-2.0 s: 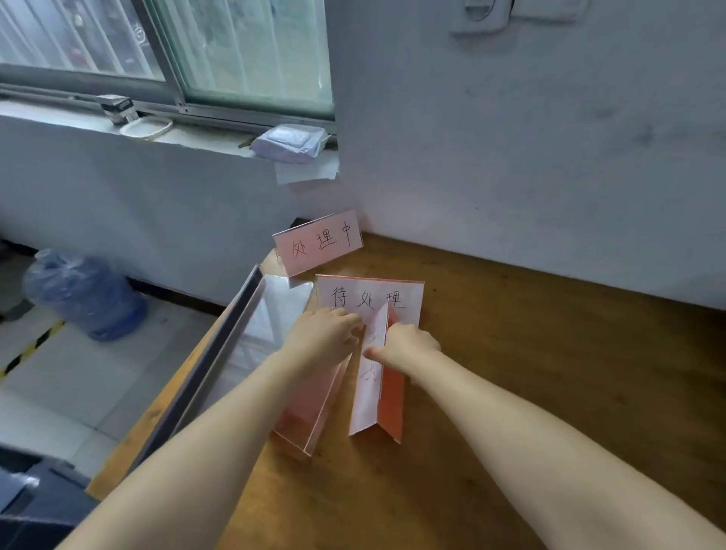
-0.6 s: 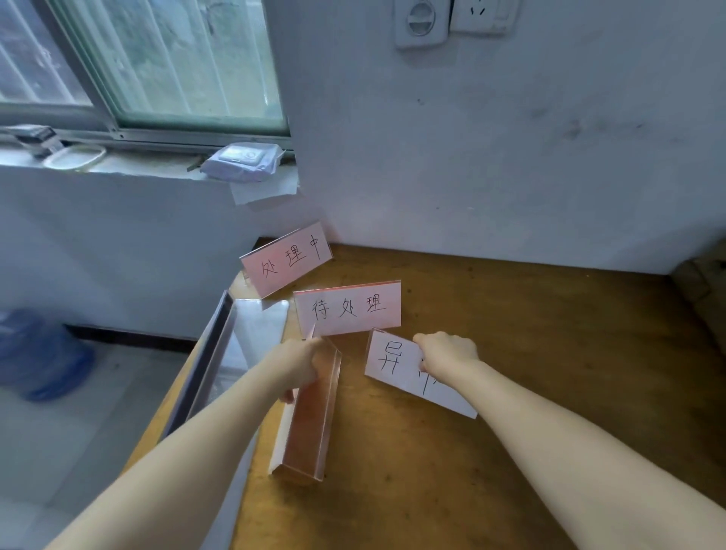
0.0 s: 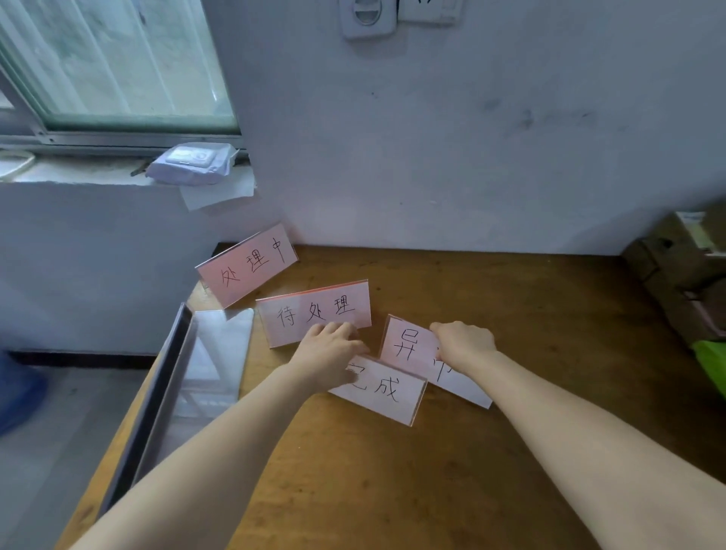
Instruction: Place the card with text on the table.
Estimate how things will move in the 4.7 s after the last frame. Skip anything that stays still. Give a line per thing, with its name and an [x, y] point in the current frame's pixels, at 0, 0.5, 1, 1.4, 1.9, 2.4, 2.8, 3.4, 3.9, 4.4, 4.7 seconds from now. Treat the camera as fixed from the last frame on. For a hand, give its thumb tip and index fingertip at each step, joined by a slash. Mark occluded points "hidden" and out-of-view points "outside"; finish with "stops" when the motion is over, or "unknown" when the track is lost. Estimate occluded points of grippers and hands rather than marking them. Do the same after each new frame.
folded sign card reading 异常: [437, 361] [488, 350] [578, 289] [573, 274] [580, 271] stops
folded sign card reading 已完成: [372, 388] [402, 365] [473, 282] [479, 261] [466, 260] stops
folded sign card reading 待处理: [315, 313] [315, 313] [315, 313] [315, 313] [315, 313] [315, 313] [315, 313] [315, 313] [319, 313] [358, 261] [359, 262]
folded sign card reading 处理中: [247, 265] [247, 265] [247, 265] [247, 265] [247, 265] [247, 265] [247, 265] [247, 265] [257, 267] [252, 279] [253, 279]
left hand: [358, 371]/[369, 340] [425, 346]/[426, 341] [490, 263]/[489, 261] [495, 242]/[496, 238] [489, 247]/[492, 237] [498, 248]/[501, 230] [493, 235]/[488, 227] [302, 251]/[300, 256] [258, 269]/[262, 266] [271, 241]/[281, 215] [269, 249]/[264, 219]
right hand: [446, 346]/[438, 341] [503, 337]/[499, 333] [597, 273]/[592, 268] [585, 257]/[564, 246] [589, 251]/[561, 240] [578, 257]/[564, 242] [547, 242]/[538, 235] [354, 267]/[351, 257] [316, 291]/[315, 294] [358, 241]/[353, 242] [359, 244]/[349, 240]

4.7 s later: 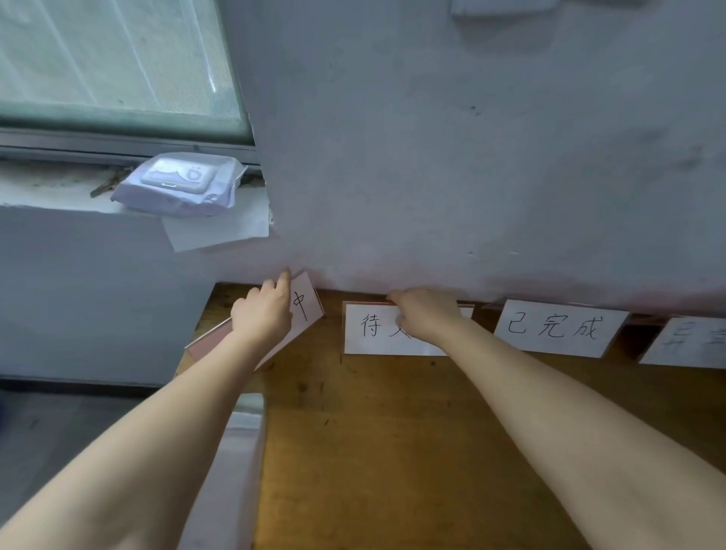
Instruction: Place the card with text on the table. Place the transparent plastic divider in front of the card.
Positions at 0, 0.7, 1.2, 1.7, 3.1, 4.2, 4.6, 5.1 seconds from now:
clear plastic divider with black strip: [227, 493] [227, 493] [227, 493] [227, 493] [227, 493] [245, 508] [250, 489] [326, 462]
left hand: [288, 309]/[281, 265] [283, 300]/[306, 277] [298, 299]/[311, 279] [306, 302]/[316, 271] outside outside outside outside
right hand: [412, 306]/[395, 296] [399, 308]/[391, 292] [400, 307]/[389, 292] [401, 309]/[389, 288] outside outside outside outside

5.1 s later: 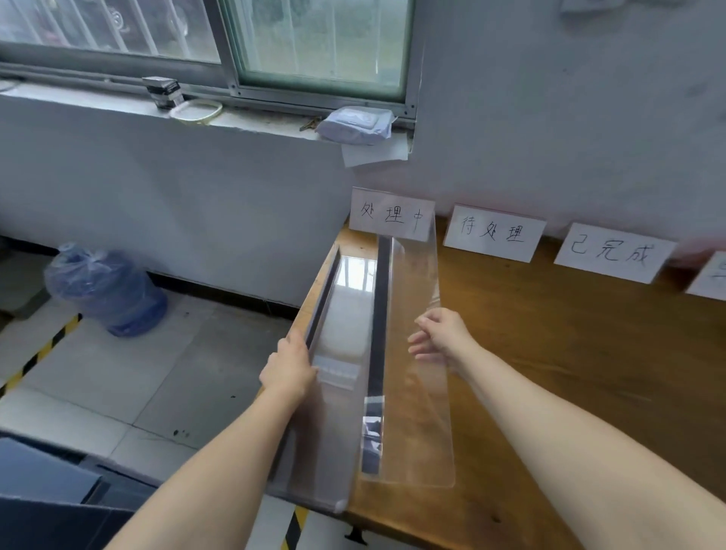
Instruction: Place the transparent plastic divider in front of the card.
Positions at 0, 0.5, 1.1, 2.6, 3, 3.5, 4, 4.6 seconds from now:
clear plastic divider with black strip: [406, 352] [404, 358] [429, 338] [460, 375] [520, 371] outside outside outside
clear plastic divider with black strip: [331, 369] [327, 374] [337, 361] [441, 374] [480, 359] [662, 374] outside outside
left hand: [312, 364]/[296, 344] [285, 364]/[290, 365] [294, 338]/[300, 335] [461, 352]/[453, 347] [492, 338]/[489, 332] [676, 352]/[670, 350] outside outside
right hand: [420, 319]/[415, 321] [412, 324]/[409, 327] [456, 310]/[449, 317] [503, 341]/[494, 342] [574, 346]/[560, 337] outside outside outside

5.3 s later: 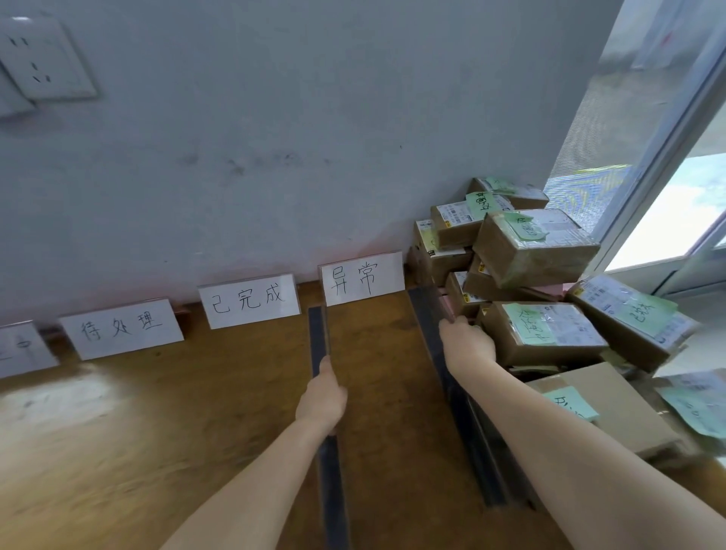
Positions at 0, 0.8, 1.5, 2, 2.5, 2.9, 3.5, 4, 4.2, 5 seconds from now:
clear plastic divider with black strip: [456, 380] [457, 380] [462, 385] [463, 385] [461, 390] [433, 369] hidden hidden hidden hidden
clear plastic divider with black strip: [327, 406] [330, 401] [332, 410] [332, 411] [333, 413] [300, 427] stops
left hand: [340, 379]/[328, 350] [346, 376]/[325, 345] [353, 389]/[333, 360] [350, 400]/[344, 376] [345, 386]/[324, 363] [256, 398]/[249, 397] outside outside outside outside
right hand: [459, 351]/[447, 324] [463, 349]/[453, 332] [458, 350]/[449, 330] [472, 366]/[462, 355] [450, 358]/[441, 341] [344, 354]/[342, 345] outside outside outside outside

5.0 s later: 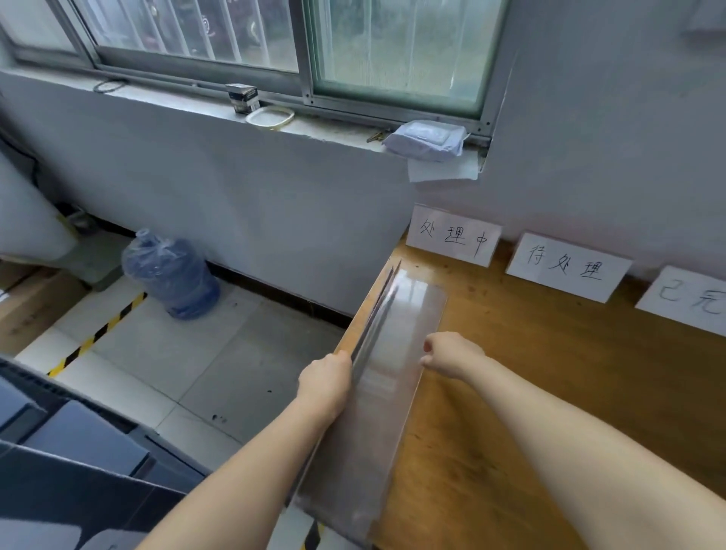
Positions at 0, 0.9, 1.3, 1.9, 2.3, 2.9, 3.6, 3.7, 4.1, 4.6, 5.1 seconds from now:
clear plastic divider with black strip: [380, 386] [461, 370] [462, 375] [471, 381] [498, 387] [556, 447] [501, 424] [512, 428] [592, 417] [599, 411] [610, 403]
clear plastic divider with black strip: hidden [370, 390] [370, 393] [370, 394] [405, 384] [517, 456] [468, 424] [470, 421] [505, 384] [503, 360] [496, 349]
left hand: [330, 368]/[337, 360] [344, 388]/[337, 377] [334, 377]/[336, 382] [328, 363]/[331, 368] [381, 349]/[387, 333] [505, 442]/[507, 425] [488, 391]/[482, 376] [482, 386]/[482, 377] [515, 343]/[508, 333] [508, 321]/[509, 316] [501, 317]/[502, 317]
right hand: [422, 356]/[427, 354] [491, 332]/[482, 336] [482, 333]/[476, 339] [491, 339]/[488, 347] [532, 350]/[525, 354] [604, 412]/[595, 412] [561, 390]/[546, 392] [578, 395]/[558, 397] [689, 388]/[668, 384] [691, 369]/[671, 361] [695, 358]/[684, 358]

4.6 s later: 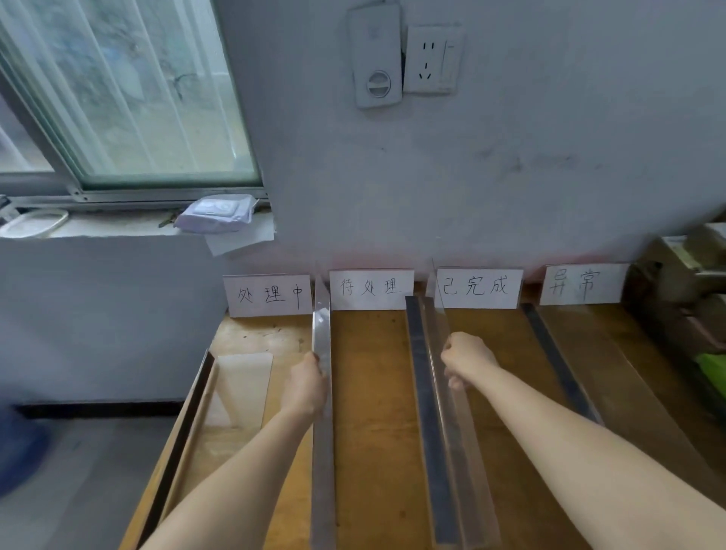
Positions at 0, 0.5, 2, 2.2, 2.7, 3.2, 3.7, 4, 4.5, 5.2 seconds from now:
folded sign card reading 待处理: [371, 289] [371, 289] [371, 289] [372, 285] [377, 284] [375, 287] [377, 281] [373, 271] [381, 294] [376, 294]
clear plastic divider with black strip: [323, 408] [317, 399] [317, 395] [317, 386] [318, 373] [317, 366] [318, 367] [319, 364] [318, 371] [319, 365]
left hand: [315, 369]/[319, 362] [312, 366]/[317, 364] [330, 341]/[318, 314] [331, 322]/[320, 298] [327, 301]/[328, 305] [326, 300]/[328, 304] [326, 299]/[329, 302] [327, 297]/[334, 302] [324, 300]/[329, 301] [330, 297]/[334, 300]
right hand: [455, 355]/[447, 352] [455, 345]/[452, 346] [407, 310]/[403, 300] [394, 294]/[384, 284] [378, 268]/[371, 254] [384, 265]/[378, 267] [388, 256]/[387, 259] [376, 245]/[378, 246] [392, 267]/[388, 271] [390, 271]/[382, 273]

